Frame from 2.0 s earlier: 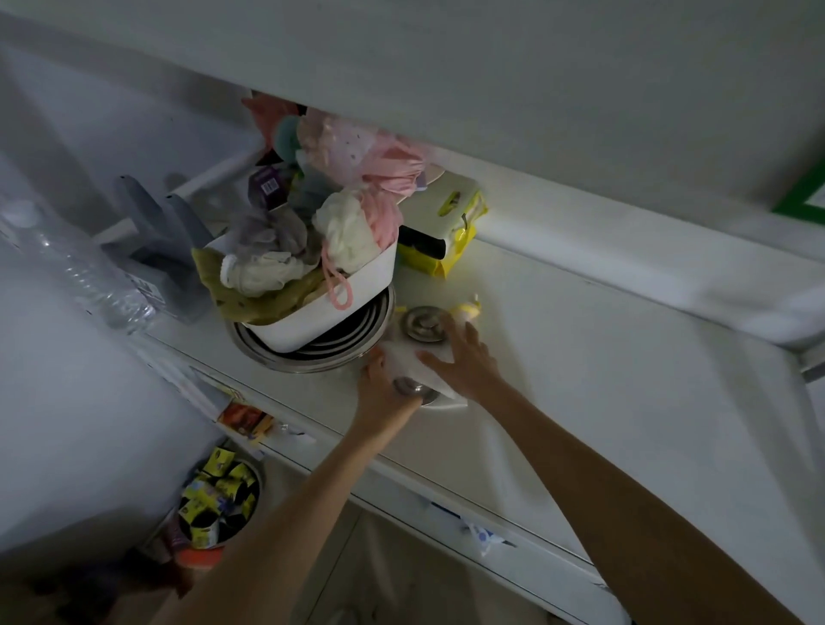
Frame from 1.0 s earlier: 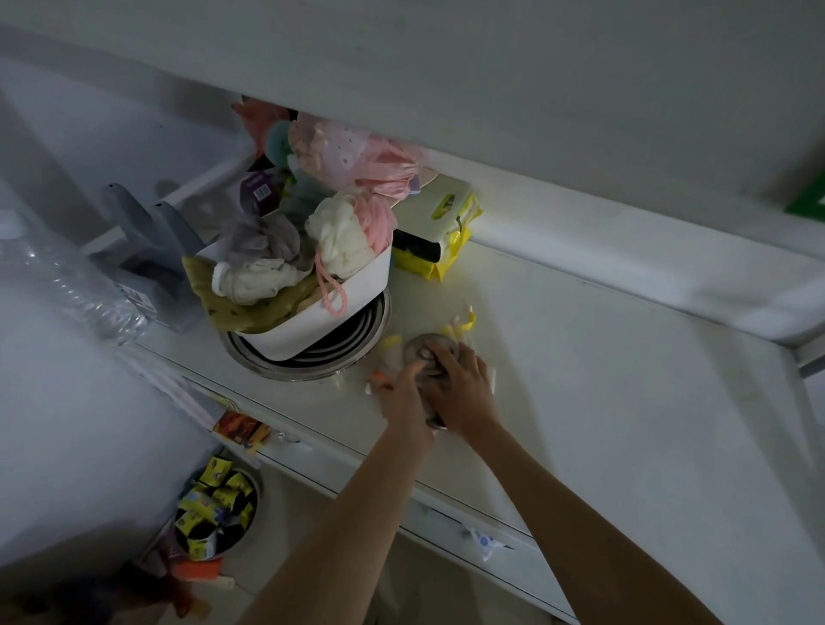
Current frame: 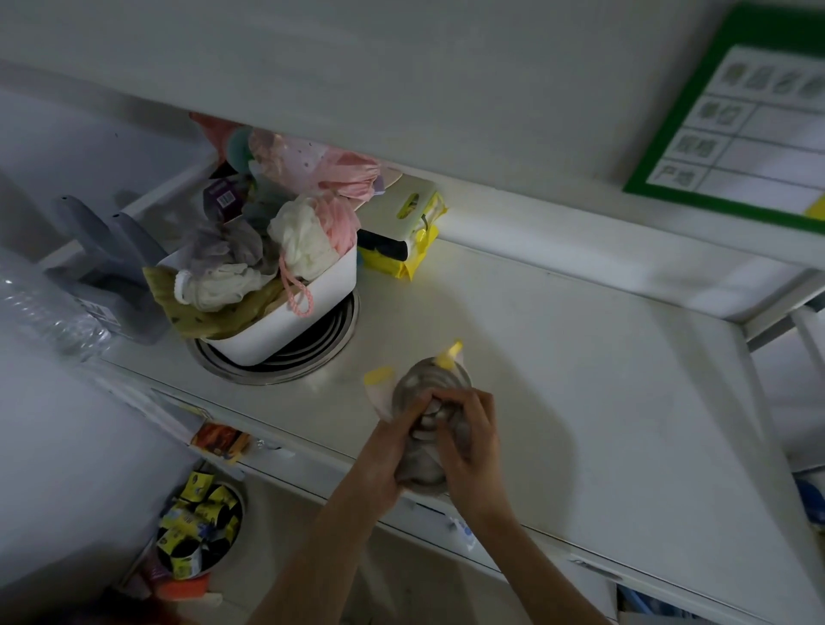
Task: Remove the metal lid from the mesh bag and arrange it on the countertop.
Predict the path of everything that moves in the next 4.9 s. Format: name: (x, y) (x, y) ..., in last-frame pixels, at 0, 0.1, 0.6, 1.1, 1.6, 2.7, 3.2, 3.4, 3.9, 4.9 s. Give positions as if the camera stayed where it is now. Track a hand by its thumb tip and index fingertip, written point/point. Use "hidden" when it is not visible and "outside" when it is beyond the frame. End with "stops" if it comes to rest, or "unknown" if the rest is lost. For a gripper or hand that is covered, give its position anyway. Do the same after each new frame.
small round metal lid: (432, 410) (451, 425) (526, 475) (595, 508) (597, 473) (593, 443) (588, 441) (581, 439) (579, 401) (551, 344)
medium round metal lid: hidden hidden hidden hidden hidden (579, 412) (576, 404) (568, 402) (534, 415) (520, 383)
large round metal lid: (424, 468) (441, 493) (523, 575) (578, 622) (573, 583) (555, 533) (553, 525) (545, 520) (519, 499) (488, 487)
mesh bag with yellow trim: (383, 393) (392, 406) (469, 447) (538, 478) (529, 461) (516, 423) (517, 413) (510, 413) (475, 409) (443, 388)
mesh bag with yellow trim: (450, 361) (465, 366) (565, 422) (628, 468) hidden (612, 533) (607, 530) (597, 529) (586, 487) (570, 440)
mesh bag with orange trim: hidden hidden (455, 458) (521, 485) (506, 482) hidden hidden hidden (458, 437) hidden
left hand: (432, 397)/(445, 403) (448, 410)/(456, 410) (537, 479)/(532, 465) (633, 532)/(598, 493) (624, 535)/(575, 473) (588, 463)/(579, 445) (575, 453)/(567, 431) (552, 451)/(559, 442) (534, 440)/(516, 422) (496, 423)/(517, 412)
right hand: (443, 430)/(434, 397) (459, 446)/(452, 407) (559, 478)/(552, 441) (628, 488)/(622, 484) (632, 465)/(630, 458) (611, 439)/(590, 433) (607, 433)/(583, 428) (603, 437)/(580, 434) (605, 403)/(593, 397) (569, 347)/(568, 350)

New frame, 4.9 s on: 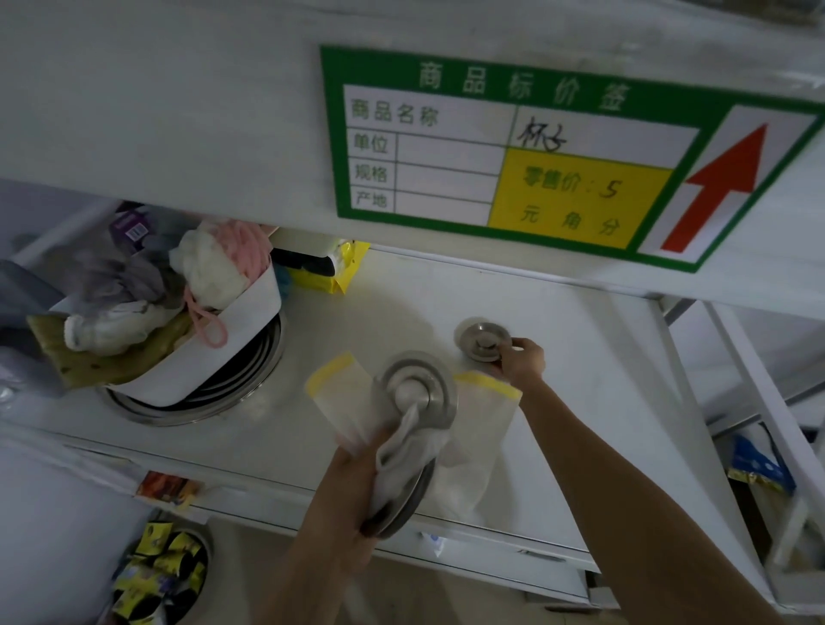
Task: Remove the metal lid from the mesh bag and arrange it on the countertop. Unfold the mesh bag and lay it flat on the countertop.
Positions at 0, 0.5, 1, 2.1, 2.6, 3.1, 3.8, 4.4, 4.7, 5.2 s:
medium round metal lid: (418, 390) (412, 391) (449, 396) (494, 399) (482, 392) stops
large round metal lid: (401, 497) (397, 485) (462, 487) (489, 502) (418, 494) (427, 490) (505, 467) (499, 480) (529, 483) (529, 483)
mesh bag with yellow trim: (351, 405) (348, 405) (391, 399) (420, 414) (347, 417) (349, 414) (331, 437) (300, 438) (402, 409) (568, 441)
mesh bag with yellow trim: (474, 438) (467, 440) (489, 444) (491, 459) (426, 451) (426, 443) (413, 425) (395, 425) (467, 464) hidden
mesh bag with orange trim: hidden hidden hidden (399, 441) (329, 446) (334, 445) (340, 464) (315, 463) (393, 472) (524, 486)
mesh bag with pink trim: hidden hidden hidden hidden (405, 416) (404, 409) (381, 400) (362, 396) (454, 414) hidden
left hand: (407, 431)/(424, 418) (436, 443)/(427, 404) (455, 417)/(448, 406) (457, 454)/(461, 445) (405, 438)/(391, 412) (405, 423)/(382, 418) (373, 413)/(358, 414) (354, 411)/(341, 403) (446, 422)/(424, 414) (565, 467)/(549, 455)
right hand: (500, 342)/(501, 345) (508, 344)/(511, 347) (518, 381)/(489, 376) (517, 395)/(508, 406) (498, 388)/(496, 389) (508, 387)/(516, 385) (493, 460)/(483, 459) (499, 467)/(499, 454) (509, 449)/(511, 434) (582, 439)/(567, 443)

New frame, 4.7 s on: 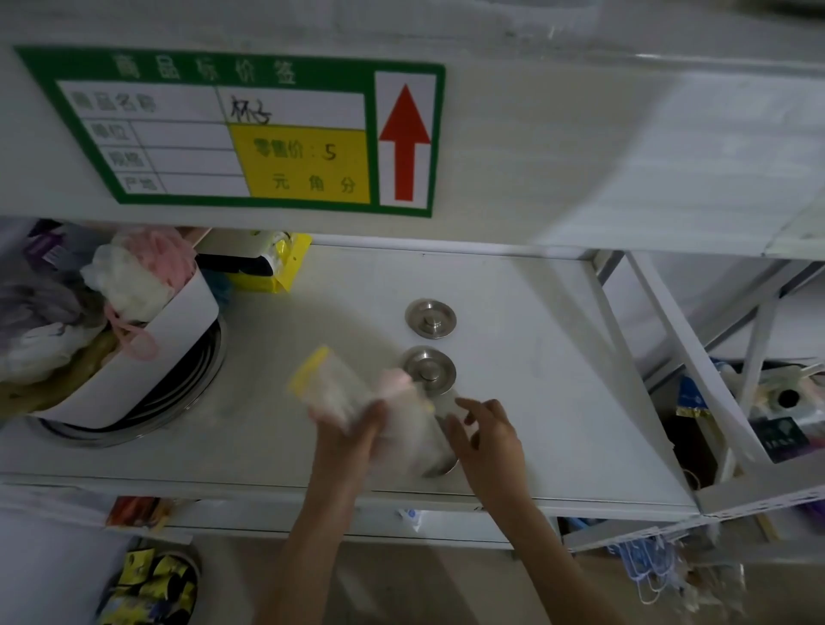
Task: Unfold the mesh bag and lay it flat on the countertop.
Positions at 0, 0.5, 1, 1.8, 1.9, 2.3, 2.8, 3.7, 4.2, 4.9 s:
mesh bag with yellow trim: (338, 393) (493, 399) (501, 326) (508, 342) stops
mesh bag with yellow trim: (410, 436) hidden hidden hidden hidden hidden hidden (449, 392) (512, 416) (566, 409)
mesh bag with orange trim: (339, 453) (482, 447) (494, 457) (514, 452) (511, 442) (508, 419) (565, 445) (532, 438) (598, 442) (598, 442)
mesh bag with pink trim: (393, 390) hidden hidden hidden hidden (488, 389) (504, 393) (419, 379) (481, 401) (484, 410)
left hand: (384, 399)/(367, 395) (496, 423)/(486, 415) (481, 443)/(471, 436) (486, 417)/(455, 417) (474, 415)/(477, 421) (487, 409)/(485, 407) (507, 414)/(482, 384) (427, 383)/(421, 378) (481, 396)/(475, 392) (473, 394)/(472, 390)
right hand: (452, 416)/(454, 402) (508, 395)/(495, 401) (528, 317)/(518, 318) (489, 362)/(483, 385) (502, 373)/(489, 404) (513, 412)/(524, 409) (521, 430)/(526, 397) (524, 451)/(524, 422) (517, 393)/(501, 407) (601, 373)/(577, 368)

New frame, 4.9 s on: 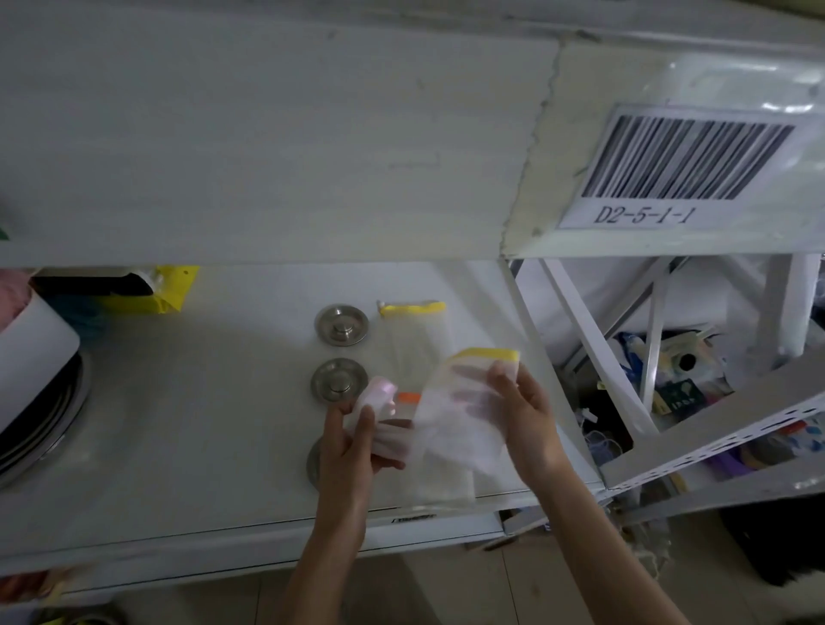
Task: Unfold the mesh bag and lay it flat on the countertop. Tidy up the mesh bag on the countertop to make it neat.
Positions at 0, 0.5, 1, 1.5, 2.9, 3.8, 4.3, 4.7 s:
large round metal lid: (316, 464) (316, 464) (316, 464) (316, 464) (339, 467) (309, 465) (300, 459) (301, 456)
mesh bag with yellow trim: (467, 407) (499, 311) (491, 335) stops
mesh bag with pink trim: (382, 420) (382, 441) (409, 438) (485, 451) (508, 433) stops
left hand: (370, 405)/(372, 400) (367, 418)/(368, 426) (398, 416)/(397, 415) (490, 434)/(476, 405) (367, 502)/(308, 436) (348, 504)/(316, 436) (345, 496)/(321, 431) (349, 495)/(315, 423)
right hand: (496, 367)/(476, 365) (514, 288)/(508, 278) (475, 341)/(472, 340) (495, 413)/(493, 422) (379, 468)/(371, 415) (327, 414)/(358, 355) (329, 409)/(354, 354) (332, 405)/(359, 354)

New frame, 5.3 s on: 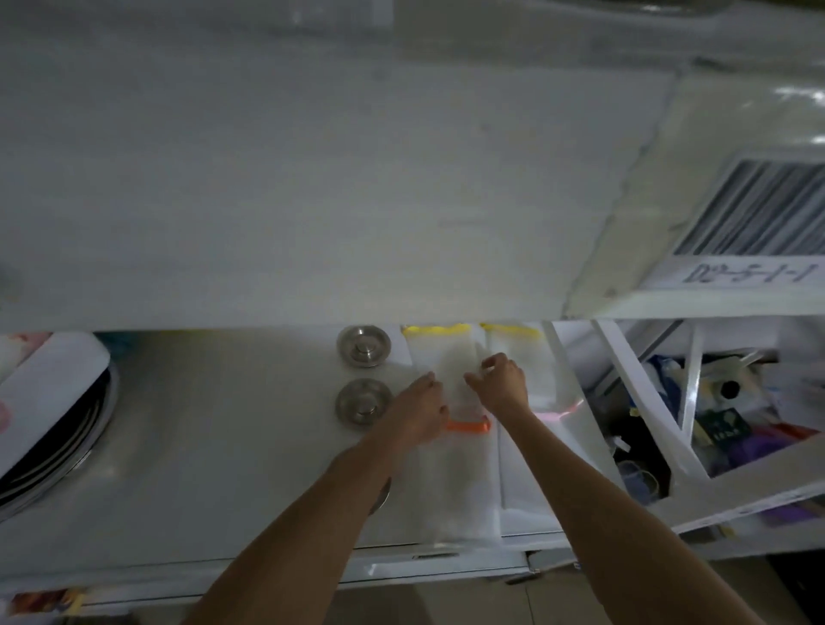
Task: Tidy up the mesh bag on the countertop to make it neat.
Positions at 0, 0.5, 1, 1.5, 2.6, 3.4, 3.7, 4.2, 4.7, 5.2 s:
mesh bag with yellow trim: (442, 363) (459, 338) (437, 354) stops
mesh bag with yellow trim: (522, 354) (522, 354) (522, 354) (522, 354) (549, 341) (501, 348) (509, 347) (509, 360) stops
left hand: (442, 407)/(434, 394) (450, 324)/(454, 328) (433, 369)/(433, 353) (436, 388)/(435, 370) (450, 380)/(438, 349) (488, 399)/(474, 367) (480, 405)/(464, 371) (479, 404)/(463, 363) (493, 511)/(471, 468) (483, 491)/(463, 447)
right hand: (468, 376)/(482, 371) (440, 366)/(435, 350) (425, 405)/(431, 372) (456, 359)/(450, 325) (563, 330)/(571, 323) (496, 375)/(496, 355) (486, 370)/(497, 348) (489, 376)/(504, 349) (518, 481)/(517, 441) (492, 442)/(487, 413)

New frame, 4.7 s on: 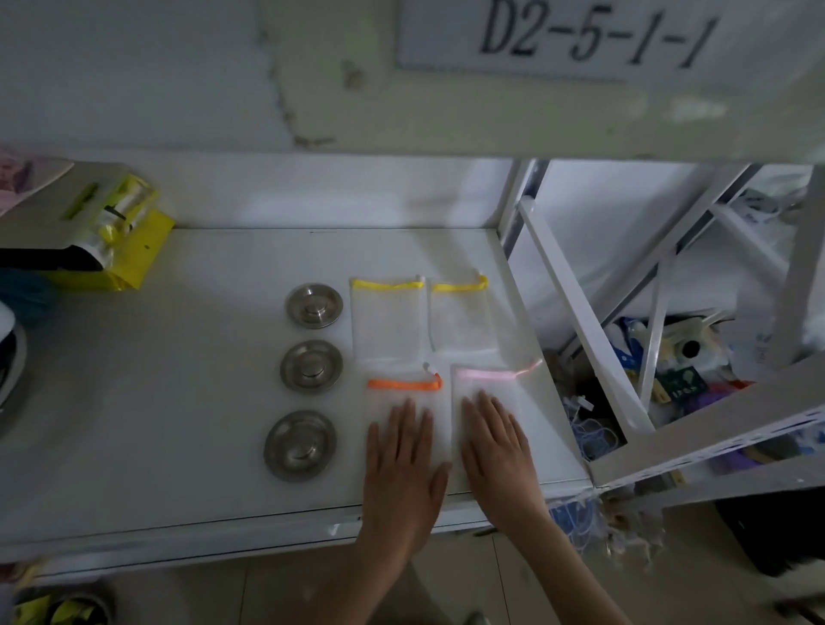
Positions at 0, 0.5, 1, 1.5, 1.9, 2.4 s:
mesh bag with orange trim: (406, 432) (391, 430) stops
left hand: (442, 470)/(423, 429) (433, 450)/(415, 408) (432, 457)/(411, 413) (403, 366)/(389, 342) (409, 366)/(395, 347) (393, 402)/(385, 376)
right hand: (468, 440)/(470, 400) (440, 402)/(438, 372) (432, 388)/(436, 368) (458, 431)/(470, 390) (453, 441)/(466, 397) (455, 443)/(467, 398)

